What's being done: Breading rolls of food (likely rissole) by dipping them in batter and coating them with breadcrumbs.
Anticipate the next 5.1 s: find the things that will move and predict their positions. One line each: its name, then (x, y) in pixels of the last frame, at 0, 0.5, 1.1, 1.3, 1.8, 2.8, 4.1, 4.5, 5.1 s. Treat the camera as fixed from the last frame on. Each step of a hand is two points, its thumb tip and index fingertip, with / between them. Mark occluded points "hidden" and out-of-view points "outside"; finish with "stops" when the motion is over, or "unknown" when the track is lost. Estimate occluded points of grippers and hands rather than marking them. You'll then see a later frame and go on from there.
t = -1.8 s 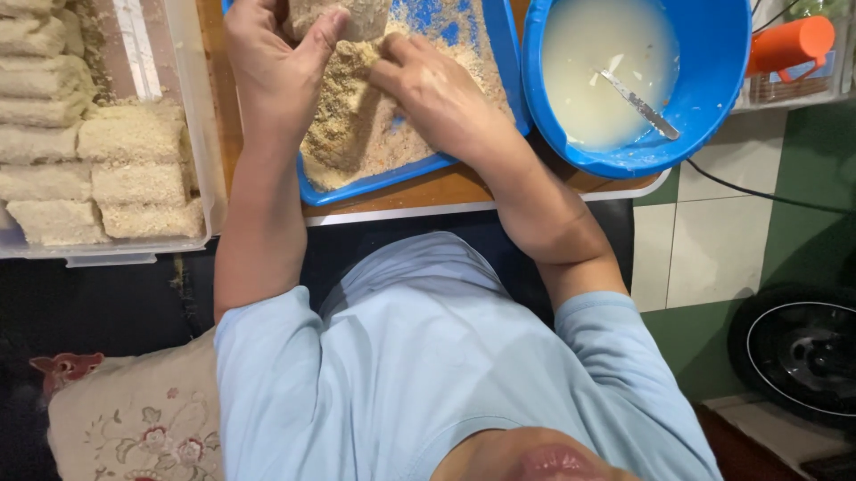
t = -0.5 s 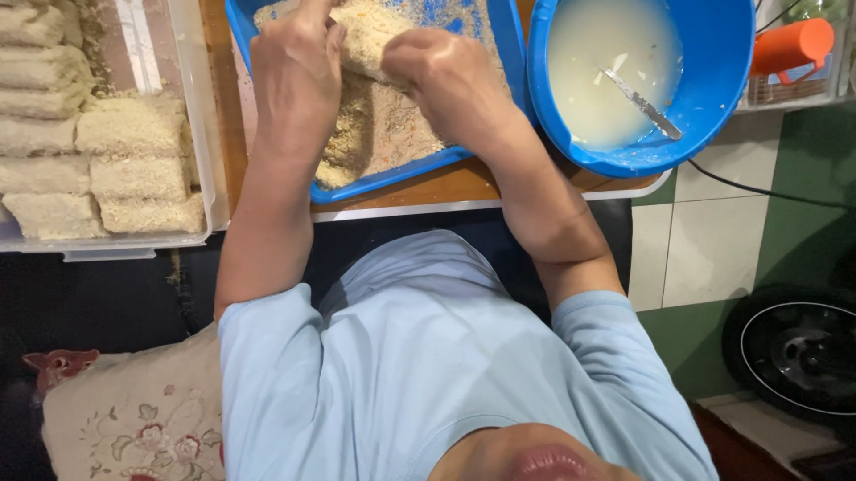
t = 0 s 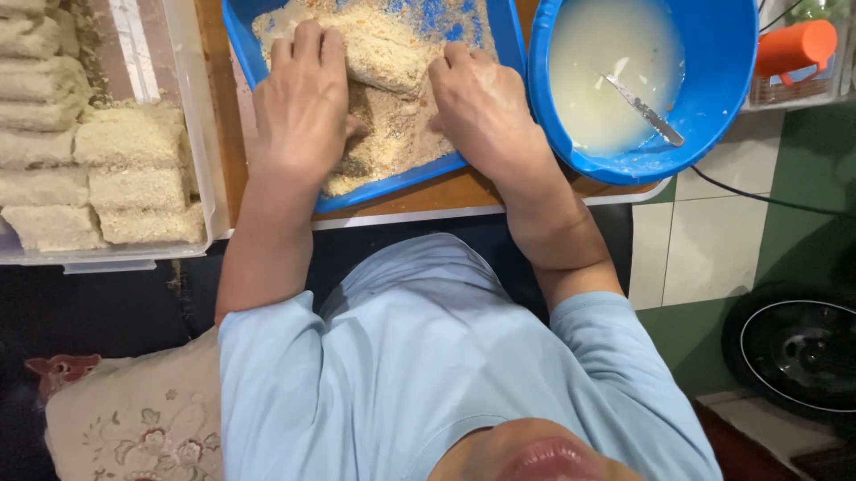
breaded rissole roll: (380, 56) (378, 43) (372, 38) (379, 51) (380, 47) (384, 28) (384, 29) (376, 27) (377, 25)
left hand: (349, 121)/(331, 42) (332, 60)/(330, 37) (332, 51)/(340, 26) (354, 86)/(358, 17) (360, 85)/(353, 33) (361, 65)/(332, 23) (348, 47)/(342, 16) (362, 63)/(349, 12) (367, 60)/(359, 11)
right hand: (434, 120)/(444, 78) (410, 45)/(407, 16) (380, 102)/(359, 49) (397, 108)/(388, 6) (413, 89)/outside (397, 140)/(396, 85) (386, 156)/(365, 127) (406, 47)/(396, 33) (400, 42)/(395, 31)

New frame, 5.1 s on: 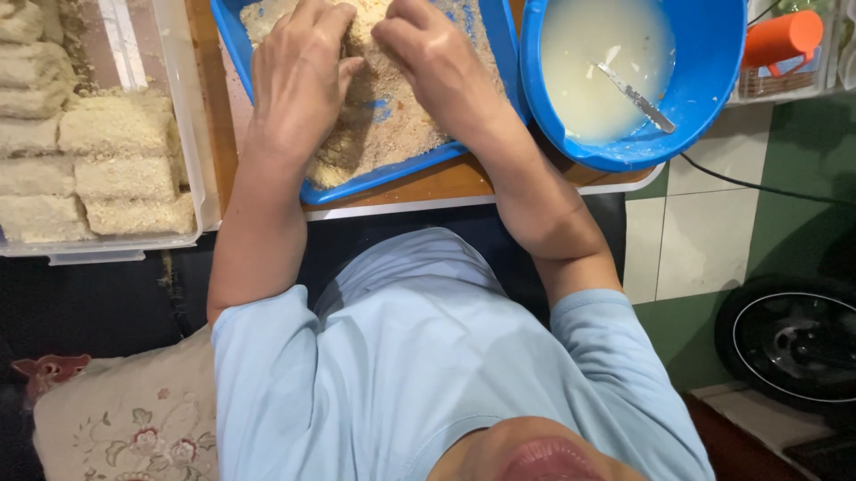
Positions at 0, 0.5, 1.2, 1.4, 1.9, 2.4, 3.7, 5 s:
breaded rissole roll: (366, 27) (373, 50) (374, 8) (361, 20) (365, 10) (357, 11) (369, 28) (359, 14)
left hand: (357, 63)/(348, 13) (372, 62)/(363, 27) (354, 7)/(355, 4) (345, 7)/(376, 8) (352, 24)/outside (351, 24)/outside (367, 39)/outside (366, 28)/outside
right hand: (390, 44)/(384, 33) (390, 82)/(388, 31) (392, 40)/outside (387, 49)/(374, 2) (372, 42)/outside (417, 1)/outside (414, 10)/outside (385, 37)/outside

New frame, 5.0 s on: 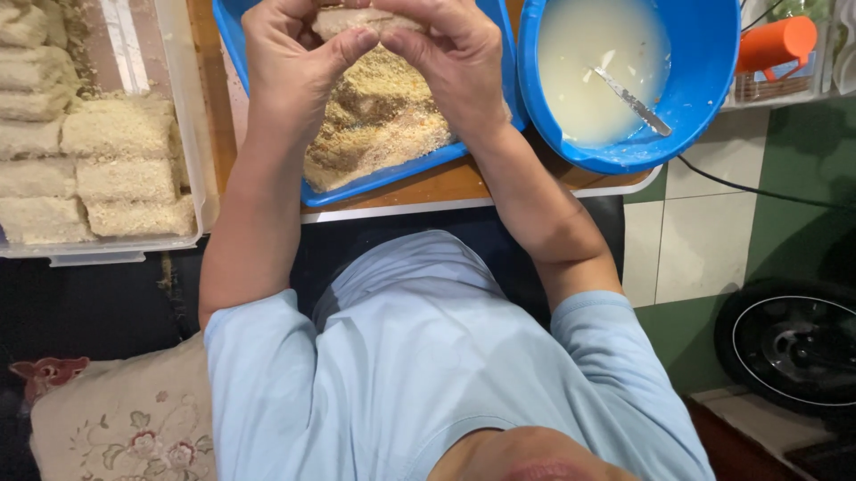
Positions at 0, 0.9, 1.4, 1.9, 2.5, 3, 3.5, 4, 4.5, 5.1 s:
breaded rissole roll: (366, 23) (373, 28) (380, 24) (376, 23) (377, 23) (377, 23) (378, 19) (374, 10) outside outside
left hand: (373, 36)/(361, 2) (384, 43)/(376, 11) (375, 31)/(373, 3) (376, 38)/(370, 5) (376, 36)/(370, 2) (378, 35)/outside (379, 34)/outside (376, 26)/outside (372, 15)/outside (379, 8)/outside
right hand: (391, 44)/(386, 7) (392, 45)/(390, 14) (438, 15)/(413, 18) (406, 30)/(397, 8) (392, 31)/(395, 4) (391, 30)/(394, 5) (391, 25)/outside (391, 21)/outside (390, 5)/outside (394, 4)/outside

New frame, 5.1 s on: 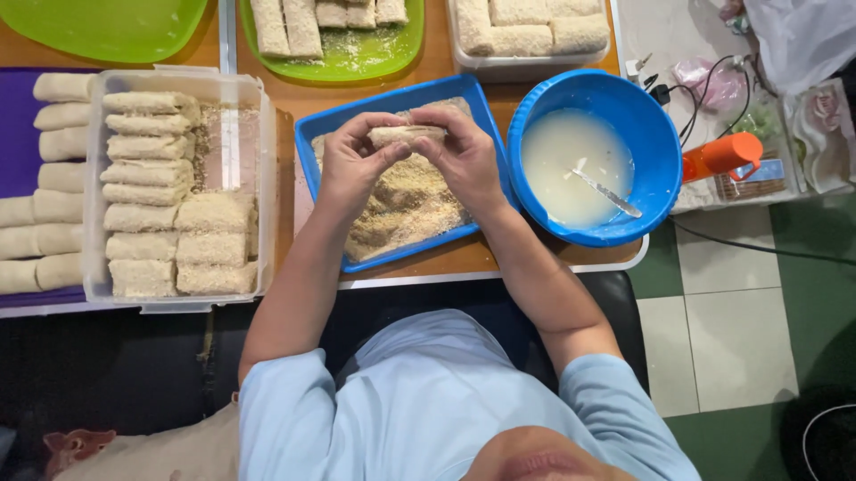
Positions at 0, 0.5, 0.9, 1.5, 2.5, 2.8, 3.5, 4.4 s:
right hand: (416, 142)/(417, 116) (415, 140)/(415, 121) (415, 142)/(412, 126) (425, 131)/(416, 123) (414, 146)/(414, 123) (410, 147)/(410, 137) (406, 151)/(403, 136) (411, 149)/(408, 114)

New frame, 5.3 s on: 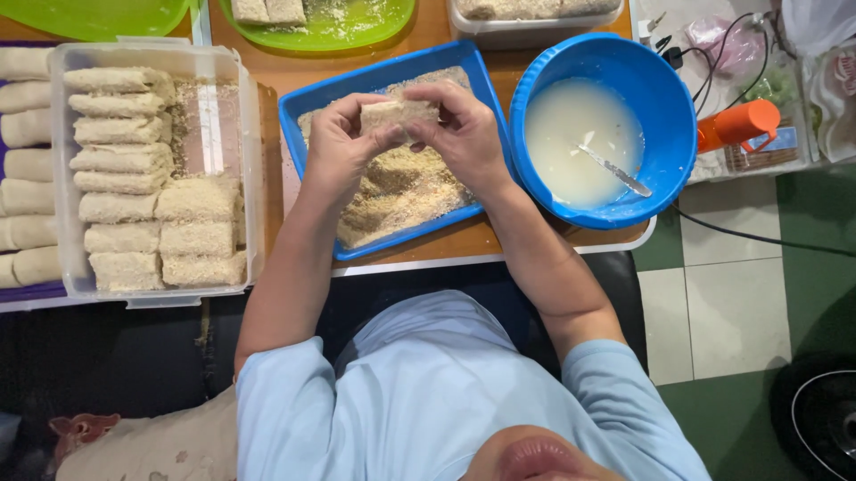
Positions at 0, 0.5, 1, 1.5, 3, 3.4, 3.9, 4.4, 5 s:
breaded rissole roll: (399, 118) (399, 122) (399, 117) (398, 116) (393, 116) (390, 120) (390, 123) (384, 111) (368, 99)
left hand: (397, 128)/(394, 103) (394, 128)/(394, 105) (386, 119)/(394, 97) (398, 129)/(392, 98) (394, 128)/(387, 101) (391, 123)/(388, 102) (391, 124)/(387, 107) (372, 106)/(376, 96) (348, 95)/(352, 87)
right hand: (407, 125)/(406, 95) (416, 115)/(411, 79) (412, 118)/(407, 86) (408, 122)/(404, 85) (410, 119)/(401, 94) (412, 116)/(399, 98) (411, 116)/(395, 101) (455, 105)/(432, 58) (427, 80)/(434, 41)

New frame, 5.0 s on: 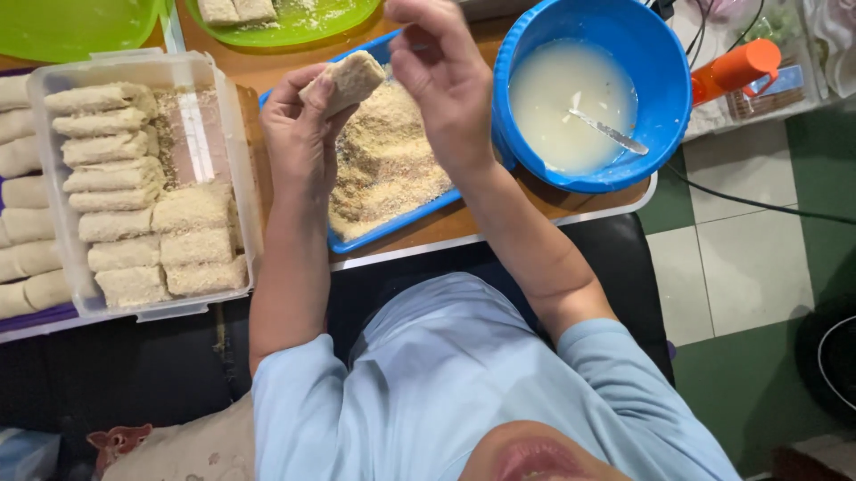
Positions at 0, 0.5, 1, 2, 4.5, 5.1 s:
left hand: (322, 81)/(327, 72) (336, 90)/(339, 79) (349, 98)/(346, 91) (352, 105)/(338, 78) unknown
right hand: (397, 57)/(400, 13) (354, 87)/(351, 63) (361, 85)/(354, 79) (446, 21)/(463, 57) (379, 124)/(377, 94) (387, 115)/(375, 96)

